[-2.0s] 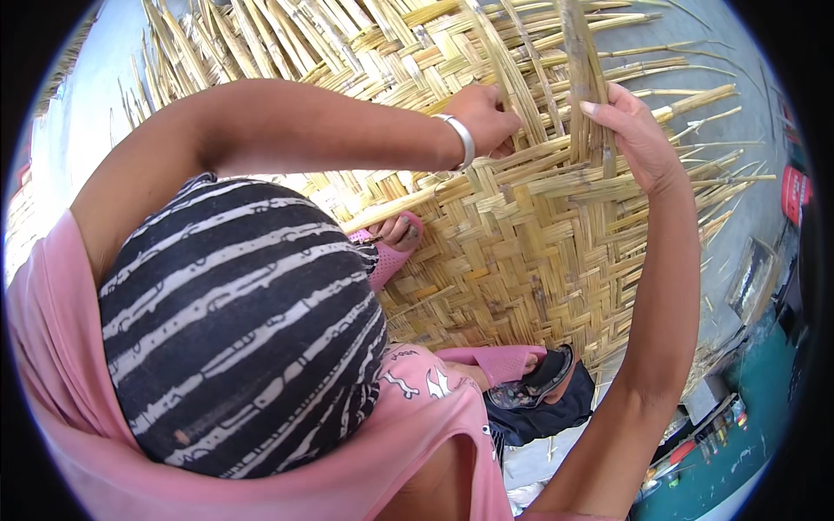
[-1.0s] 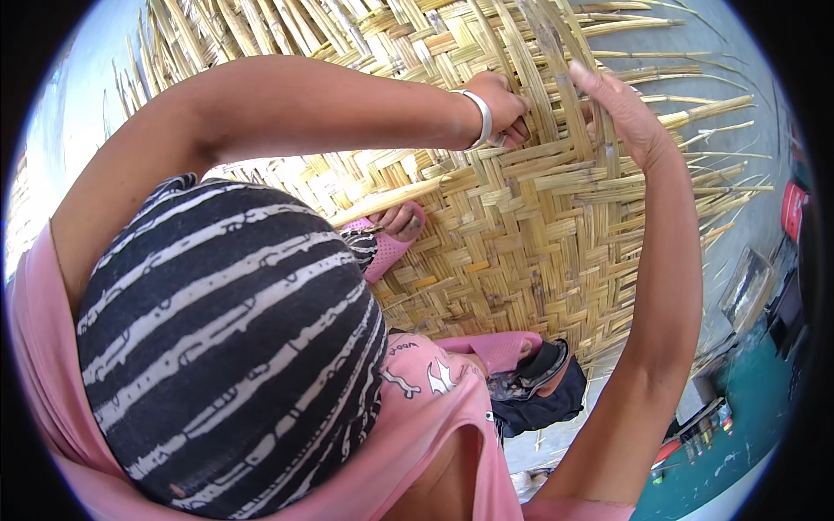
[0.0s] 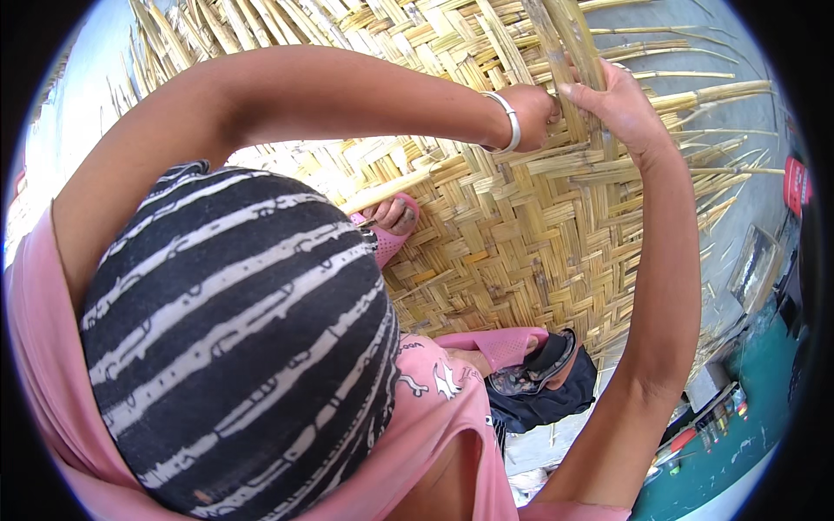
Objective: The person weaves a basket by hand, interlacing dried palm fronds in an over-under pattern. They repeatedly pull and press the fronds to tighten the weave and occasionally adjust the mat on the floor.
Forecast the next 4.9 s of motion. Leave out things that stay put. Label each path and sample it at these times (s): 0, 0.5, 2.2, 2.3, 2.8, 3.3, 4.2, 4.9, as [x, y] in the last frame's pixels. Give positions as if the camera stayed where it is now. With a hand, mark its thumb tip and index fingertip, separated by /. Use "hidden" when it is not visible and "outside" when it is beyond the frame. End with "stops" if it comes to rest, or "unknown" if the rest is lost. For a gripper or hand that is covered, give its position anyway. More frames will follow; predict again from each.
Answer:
bunch of dried palm fronds: [573, 55] [596, 58] [591, 62] [590, 67] [593, 73] [610, 76] [621, 54] [579, 55]
thick pale palm frond: [688, 99] [669, 78] [668, 95] [692, 111] [673, 89] [684, 88] stops
left hand: [540, 129]/[549, 121] [562, 150]/[545, 130] [557, 136]/[555, 131] [560, 128]/[560, 121] [564, 156]/[573, 141] [577, 155]/[572, 143] [580, 142]/[571, 132] [555, 105]/[538, 120]
right hand: [565, 84]/[563, 70] [588, 111]/[580, 97] [582, 106]/[574, 88] [581, 96]/[575, 78] [595, 92]/[582, 79] [602, 98]/[593, 88] [607, 120]/[600, 107] [583, 102]/[577, 90]

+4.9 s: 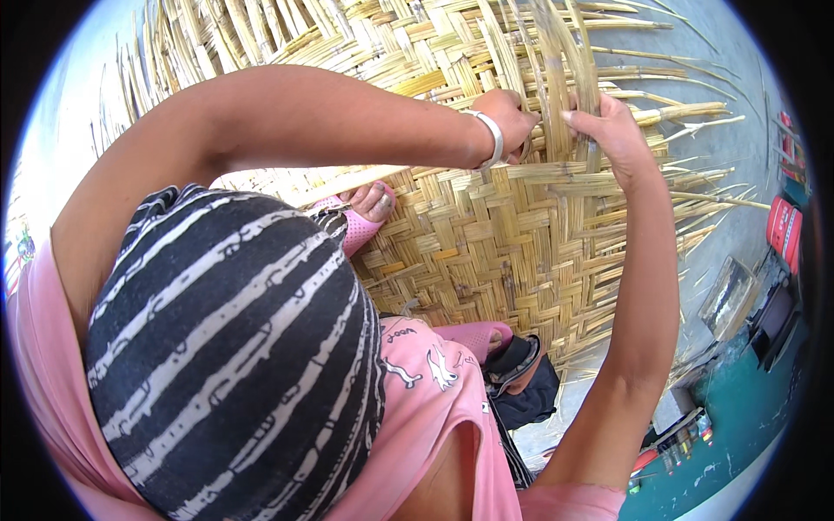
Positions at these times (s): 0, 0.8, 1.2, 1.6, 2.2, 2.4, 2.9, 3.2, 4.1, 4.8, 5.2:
bunch of dried palm fronds: [571, 72] [588, 93] [593, 87] [612, 87] [570, 73] [592, 78] [603, 98] [595, 100] [566, 100] [625, 135] [630, 154]
left hand: [541, 117]/[522, 129] [543, 155]/[545, 146] [555, 176]/[555, 155] [552, 153]/[538, 149] [533, 137]/[521, 141] [541, 139]/[529, 138] [556, 154]/[552, 144] [558, 174]/[562, 163] [557, 156]/[539, 161] [583, 159]/[567, 153] [583, 167]/[571, 153]
right hand: [568, 116]/[564, 105] [583, 120]/[573, 107] [589, 113]/[583, 102] [593, 117]/[588, 104] [556, 103]/[563, 96] [574, 114]/[577, 105] [593, 126]/[587, 106] [589, 124]/[582, 99] [576, 131]/[577, 123] [634, 128]/[621, 115] [640, 139]/[641, 95]

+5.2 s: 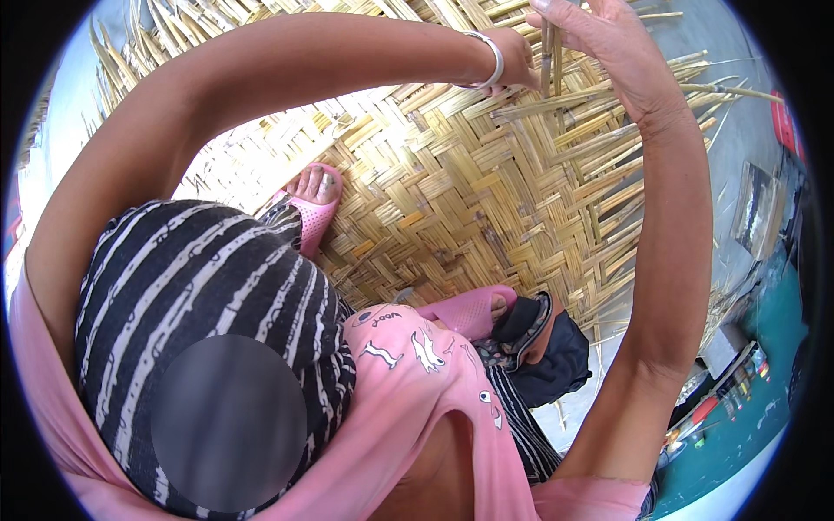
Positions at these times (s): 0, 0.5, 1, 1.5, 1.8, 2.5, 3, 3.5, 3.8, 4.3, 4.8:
bunch of dried palm fronds: [551, 33] [512, 21] [541, 15] [529, 13] [556, 18] [548, 26] [543, 26] [567, 34] [582, 40] [607, 51] [557, 35]
long yellow palm frond: hidden hidden hidden hidden hidden hidden [641, 132] [645, 127] [661, 131] [683, 148] [678, 150]
left hand: [535, 87]/[521, 79] [540, 40]/[532, 36] [568, 9]/[559, 22] [551, 40]/[543, 37] [577, 50]/[567, 38] [578, 67]/[570, 69] [564, 34]/[556, 43] [583, 32]/[577, 46] [600, 33]/[591, 45] [630, 46]/[620, 58] [576, 31]/[568, 36]
right hand: [543, 4]/outside [624, 184]/[622, 164] [616, 164]/[610, 152] [620, 145]/[613, 140] [628, 144]/[623, 141] [621, 144]/[616, 140] [628, 146]/[624, 140] [627, 130]/[629, 115] [634, 138]/[630, 129] [619, 116]/[609, 105] [614, 118]/[602, 109]

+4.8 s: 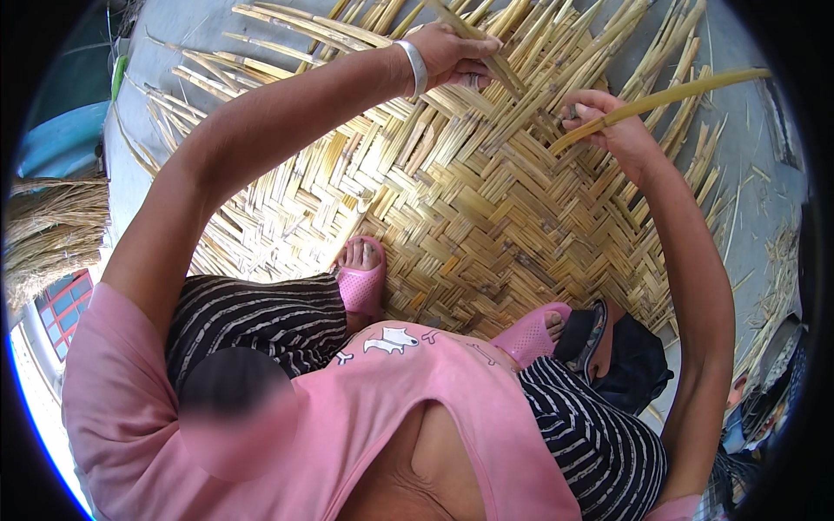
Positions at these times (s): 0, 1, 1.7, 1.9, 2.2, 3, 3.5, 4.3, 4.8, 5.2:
bunch of dried palm fronds: [487, 55] [499, 57] [553, 62] [550, 66] [561, 64] [582, 62] [587, 61] [566, 57] [558, 50] [504, 54]
long yellow palm frond: [652, 100] [646, 94] [655, 109] [650, 102] [650, 102] [642, 95] [641, 97] [629, 80] [650, 114] [648, 115]
left hand: [497, 43]/[499, 49] [506, 43]/[509, 51] [566, 53]/[565, 63] [554, 75]/[550, 87] [556, 81]/[551, 92] [553, 71]/[550, 88] [553, 68]/[549, 88] [548, 65]/[548, 85] [574, 82]/[561, 83] [499, 27]/[504, 30]
right hand: [578, 104]/[566, 100] [572, 106]/[563, 105] [554, 116]/[557, 122] [556, 113]/[564, 125] [563, 115]/[575, 127] [567, 110]/[570, 114] [569, 111]/[570, 109] [561, 104]/[564, 109] [562, 116]/[562, 111] [574, 113]/[569, 113]

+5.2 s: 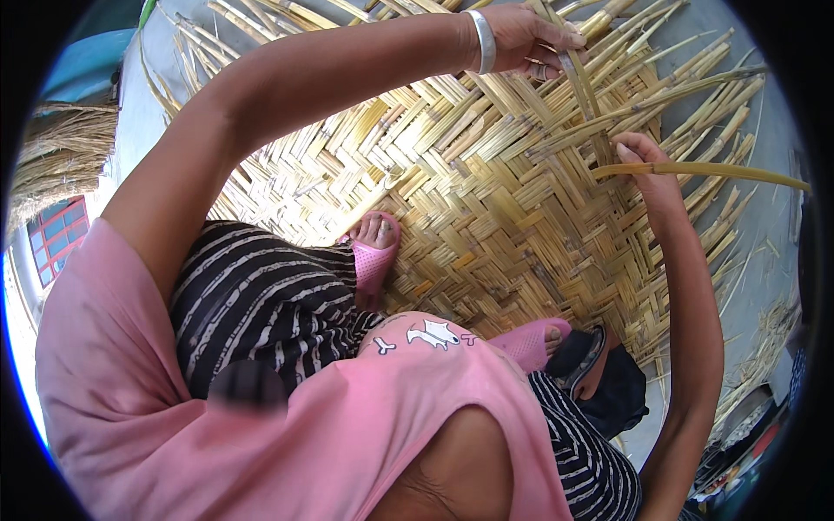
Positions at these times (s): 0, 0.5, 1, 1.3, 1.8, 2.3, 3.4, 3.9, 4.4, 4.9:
bunch of dried palm fronds: [573, 68] [516, 66] [477, 42] [483, 24] [431, 24] outside [453, 24] [456, 8] outside [458, 12]
long yellow palm frond: [691, 168] [662, 127] hidden hidden hidden hidden hidden hidden hidden hidden
left hand: [577, 40]/[579, 44] [512, 42]/[509, 55] [445, 14]/[449, 30] [499, 34]/[503, 33] [420, 37]/[435, 33] [500, 69]/[506, 74] [395, 72]/[410, 80] [433, 54]/[440, 67] [536, 87]/[537, 68] [541, 108]/[542, 95]
right hand: [621, 144]/[615, 141] [616, 209]/[611, 180] [621, 184]/[614, 154] [511, 73]/[526, 25] [436, 45]/[444, 36] [447, 67]/[447, 48] [446, 42]/[441, 28] [465, 45]/[459, 30] [477, 88]/[467, 64] [472, 88]/[462, 65]

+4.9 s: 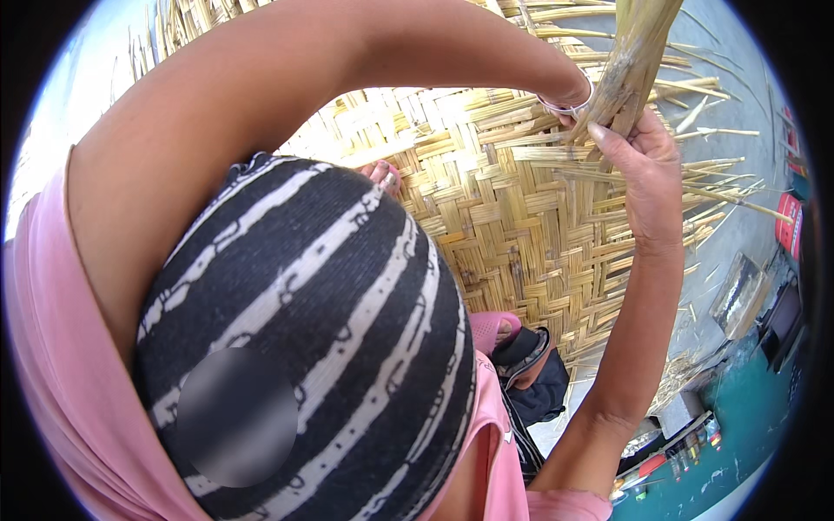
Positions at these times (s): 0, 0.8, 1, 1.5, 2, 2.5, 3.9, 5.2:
bunch of dried palm fronds: [631, 68] [583, 53] [617, 53] [699, 125] [708, 146] [703, 128] [717, 173] [712, 200]
pale split palm frond: hidden [548, 38] [634, 65] [660, 114] [643, 119] [636, 120] [666, 133] [641, 155]
left hand: [583, 142]/[585, 130] [586, 58]/[567, 80] [594, 121]/[578, 117] [609, 143]/[591, 128] [601, 135]/[615, 122] [633, 138]/[622, 133] [611, 141]/[605, 129] [598, 167]/[599, 155]
right hand: [600, 123]/[597, 98] [578, 57]/[566, 46] [603, 67]/[598, 51] [673, 123]/[674, 108] [676, 140]/[676, 125] [681, 128]/[672, 112] [702, 160]/[693, 150] [698, 180]/[691, 163]

